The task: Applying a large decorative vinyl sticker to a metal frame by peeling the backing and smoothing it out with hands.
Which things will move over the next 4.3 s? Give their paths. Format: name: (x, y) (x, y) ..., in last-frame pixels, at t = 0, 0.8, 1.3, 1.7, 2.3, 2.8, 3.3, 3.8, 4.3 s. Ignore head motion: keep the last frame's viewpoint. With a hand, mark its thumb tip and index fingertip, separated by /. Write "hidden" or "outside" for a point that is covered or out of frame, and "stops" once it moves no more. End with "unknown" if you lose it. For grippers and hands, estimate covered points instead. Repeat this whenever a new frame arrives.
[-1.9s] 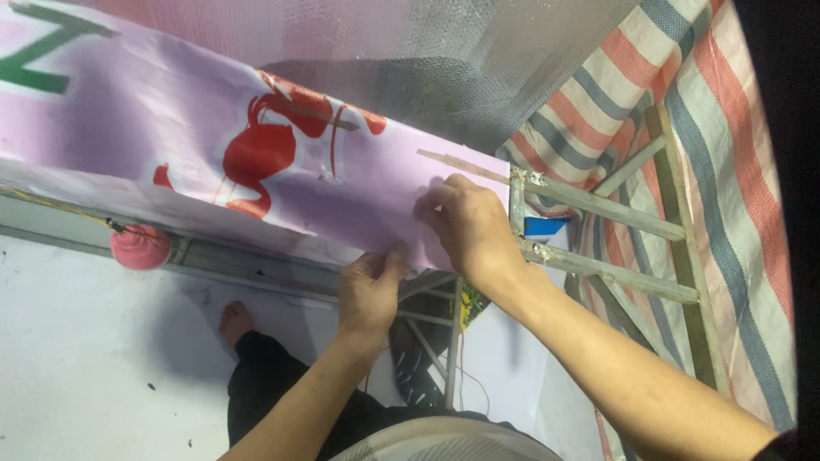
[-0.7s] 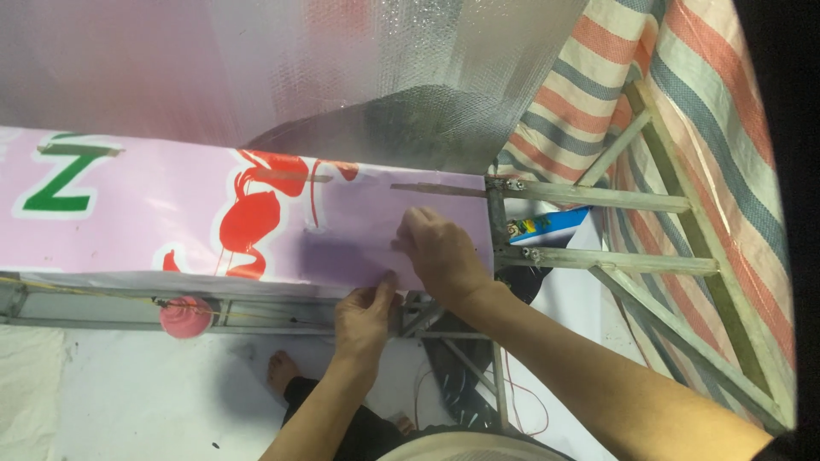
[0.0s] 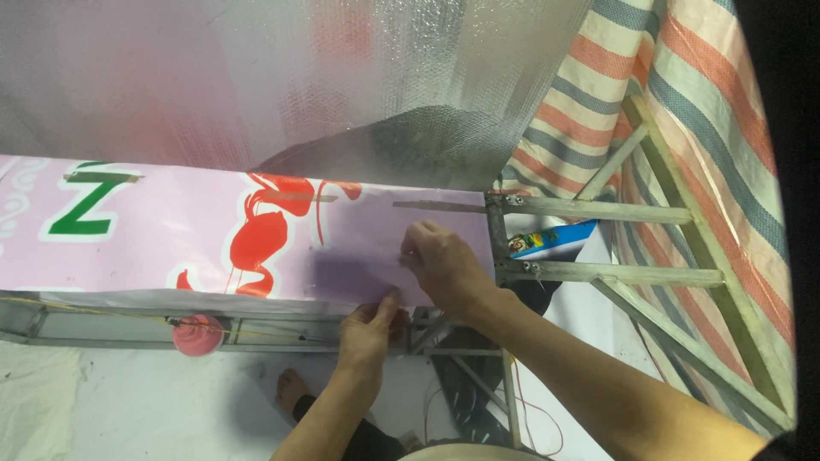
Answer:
right hand: (401, 258)/(410, 256) (394, 247)/(409, 259) (386, 251)/(412, 258) (386, 250)/(419, 258) (392, 255)/(413, 258) (394, 252)/(417, 267) (391, 251)/(427, 272) (402, 254)/(422, 258) (404, 258)/(419, 250)

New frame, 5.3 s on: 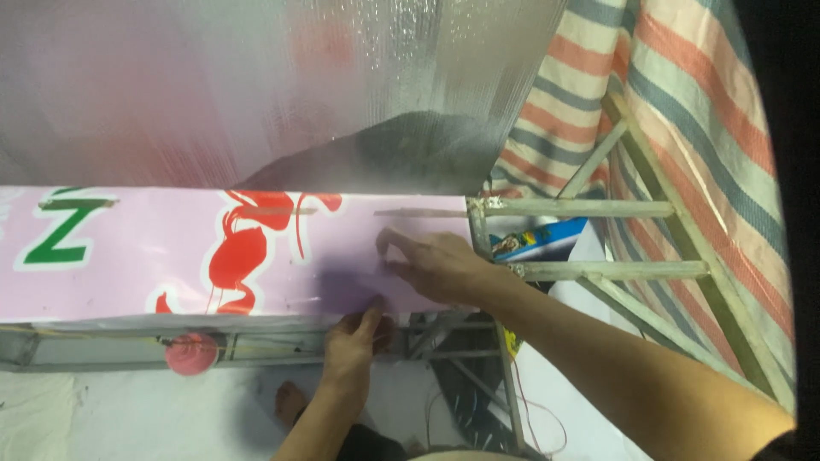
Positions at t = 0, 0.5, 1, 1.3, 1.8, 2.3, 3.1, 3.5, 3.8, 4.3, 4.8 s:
right hand: (380, 265)/(390, 256) (385, 265)/(388, 254) (386, 266)/(394, 257) (384, 268)/(395, 262) (385, 268)/(392, 261) (394, 272)/(388, 262) (380, 264)/(397, 269) (387, 266)/(394, 265) (380, 267)/(393, 267) (401, 284)/(384, 273) (377, 269)/(387, 262)

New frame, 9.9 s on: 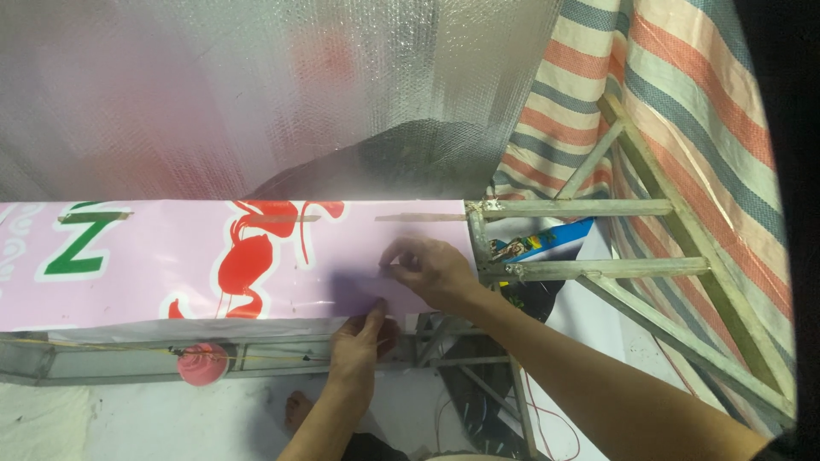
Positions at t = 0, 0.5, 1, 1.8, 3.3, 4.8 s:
pink printed vinyl sheet: (225, 260) (223, 261) (222, 261) (214, 258) (194, 257) (212, 261)
left hand: (381, 302)/(389, 317) (381, 303)/(388, 319) (383, 304)/(388, 319) (255, 306)/(261, 308) (104, 306)/(121, 322) (267, 299)/(264, 311)
right hand: (382, 270)/(385, 269) (386, 269)/(387, 269) (390, 270)/(389, 264) (369, 293)/(374, 238) (335, 271)/(338, 222) (461, 252)/(488, 232)

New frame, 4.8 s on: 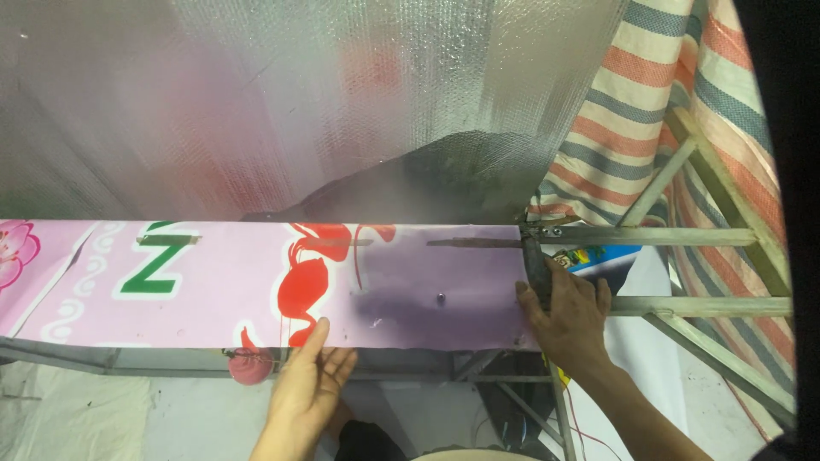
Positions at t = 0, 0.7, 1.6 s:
left hand: (325, 322)/(321, 333) (388, 337)/(385, 341) (394, 338)/(393, 343)
right hand: (522, 284)/(548, 260) (505, 313)/(549, 257) (508, 311)/(552, 258)

